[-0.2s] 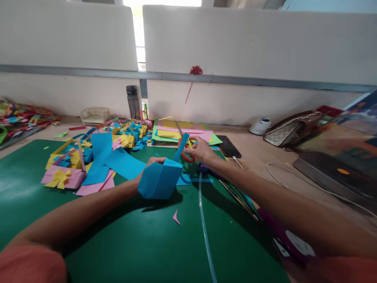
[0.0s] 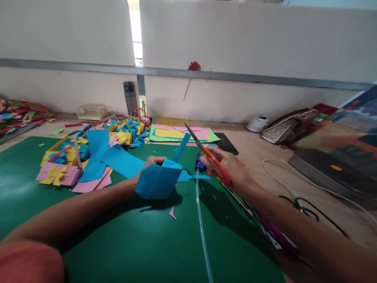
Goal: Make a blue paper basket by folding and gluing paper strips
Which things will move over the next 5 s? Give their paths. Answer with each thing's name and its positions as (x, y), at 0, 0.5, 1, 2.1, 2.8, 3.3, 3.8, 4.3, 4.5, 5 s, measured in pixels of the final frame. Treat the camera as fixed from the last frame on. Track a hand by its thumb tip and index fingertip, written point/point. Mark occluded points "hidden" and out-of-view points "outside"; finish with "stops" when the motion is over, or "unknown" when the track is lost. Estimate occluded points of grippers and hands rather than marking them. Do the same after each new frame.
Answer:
folded blue paper basket piece: (158, 180) hidden hidden (172, 198) (168, 204) (168, 208) (171, 201) (169, 202) (168, 202) (163, 205)
narrow blue paper strip: (182, 147) hidden hidden (201, 173) (196, 169) (192, 170) (206, 182) (205, 178) stops
red and yellow scissors: (208, 156) (223, 171) (217, 192) (219, 213) (218, 215) (218, 217) (218, 216) (216, 214) (216, 214) (213, 212)
right hand: (197, 156)/(197, 148) (212, 185)/(213, 167) (207, 199)/(204, 184) (211, 226)/(205, 216) (211, 229)/(208, 223) (213, 232)/(205, 222) (213, 230)/(200, 215) (210, 228)/(202, 219) (210, 227)/(203, 220) (208, 225)/(200, 218)

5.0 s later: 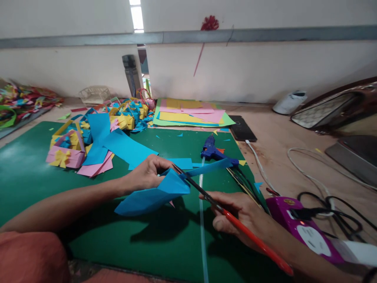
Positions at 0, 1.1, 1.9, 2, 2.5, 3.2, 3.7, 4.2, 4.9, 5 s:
folded blue paper basket piece: (158, 195) (156, 194) (163, 189) (164, 189) (165, 211) (171, 223) (173, 204) (175, 208) stops
red and yellow scissors: (216, 206) (216, 206) (201, 171) (197, 169) (193, 174) (183, 187) stops
left hand: (186, 179)/(180, 184) (186, 181)/(181, 183) (182, 181)/(178, 178) (182, 180)/(178, 178) (173, 185)/(188, 192) (170, 197)/(187, 200) (182, 181)/(192, 187) (179, 178)/(191, 175) (183, 175)/(185, 177) (183, 176)/(185, 178)
right hand: (208, 219)/(201, 210) (207, 218)/(204, 213) (193, 178)/(190, 164) (192, 174)/(187, 159) (173, 164)/(172, 157) (193, 213)/(188, 215) (202, 186)/(198, 192) (196, 185)/(197, 187) (204, 183)/(206, 189) (203, 183)/(208, 191)

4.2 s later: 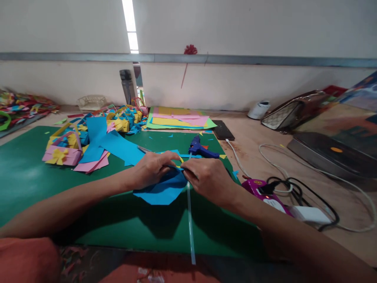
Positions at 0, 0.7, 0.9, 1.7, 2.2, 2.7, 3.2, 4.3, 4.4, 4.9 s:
folded blue paper basket piece: (166, 189) (166, 186) (167, 188) (168, 189) (169, 194) (169, 195) (169, 196) (169, 186) (168, 198) (167, 198)
left hand: (169, 165)/(179, 161) (171, 160)/(174, 161) (172, 160)/(174, 163) (174, 164)/(176, 167) (175, 168)/(177, 171) (177, 167)/(180, 165) (174, 170)/(180, 173) (171, 160)/(179, 159) (177, 171)/(184, 171) (173, 167)/(180, 172)
right hand: (183, 168)/(184, 172) (189, 164)/(190, 169) (188, 164)/(191, 171) (188, 168)/(187, 174) (187, 170)/(184, 171) (187, 169)/(185, 172) (190, 171)/(185, 176) (194, 177)/(190, 177) (194, 175)/(190, 179) (190, 169)/(188, 176)

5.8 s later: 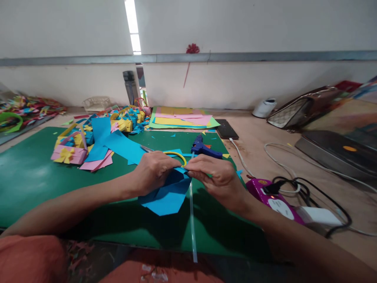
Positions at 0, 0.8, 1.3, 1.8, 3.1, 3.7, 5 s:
folded blue paper basket piece: (168, 196) (171, 197) (171, 196) (170, 198) (170, 198) (169, 196) (166, 176)
left hand: (172, 162)/(181, 167) (174, 166)/(184, 170) (173, 165)/(184, 169) (172, 166)/(183, 169) (173, 166)/(183, 170) (174, 167)/(181, 170) (155, 147)/(161, 149)
right hand: (188, 170)/(183, 173) (193, 172)/(186, 170) (194, 171)/(186, 173) (195, 172)/(188, 177) (195, 172)/(187, 176) (194, 169)/(189, 175) (197, 179)/(187, 176)

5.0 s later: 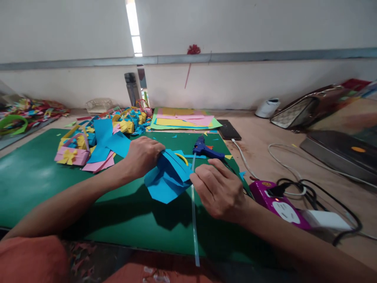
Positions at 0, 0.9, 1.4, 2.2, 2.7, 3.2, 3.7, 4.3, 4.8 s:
folded blue paper basket piece: (167, 178) (170, 200) (170, 196) (171, 195) (171, 198) (172, 192) (181, 204) (179, 196) (173, 213)
left hand: (156, 149)/(162, 151) (174, 169)/(187, 174) (175, 167)/(186, 172) (178, 171)/(189, 176) (178, 173)/(187, 178) (179, 171)/(189, 177) (192, 179)/(199, 187) (185, 175)/(195, 180) (180, 186)/(194, 183)
right hand: (198, 182)/(189, 178) (193, 175)/(187, 176) (192, 171)/(188, 175) (193, 168)/(193, 177) (194, 169)/(198, 181) (195, 167)/(190, 175) (196, 185)/(199, 180) (199, 176)/(196, 180) (192, 170)/(195, 184)

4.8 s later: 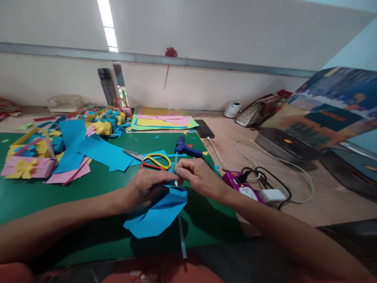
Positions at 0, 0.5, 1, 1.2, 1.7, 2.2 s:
folded blue paper basket piece: (160, 211) (155, 203) (147, 185) (137, 185) (129, 205) (132, 200)
blue hot glue gun: (184, 148) (184, 148) (186, 138) (192, 125) (193, 137) (183, 163)
left hand: (166, 184)/(178, 181) (160, 180)/(169, 181) (150, 166)/(159, 165) (137, 167)/(146, 163) (132, 182)/(140, 177) (133, 176)/(144, 176)
right hand: (176, 168)/(179, 181) (189, 146)/(190, 140) (188, 144)/(185, 137) (193, 130)/(188, 128) (184, 150)/(192, 159) (177, 178)/(175, 174)

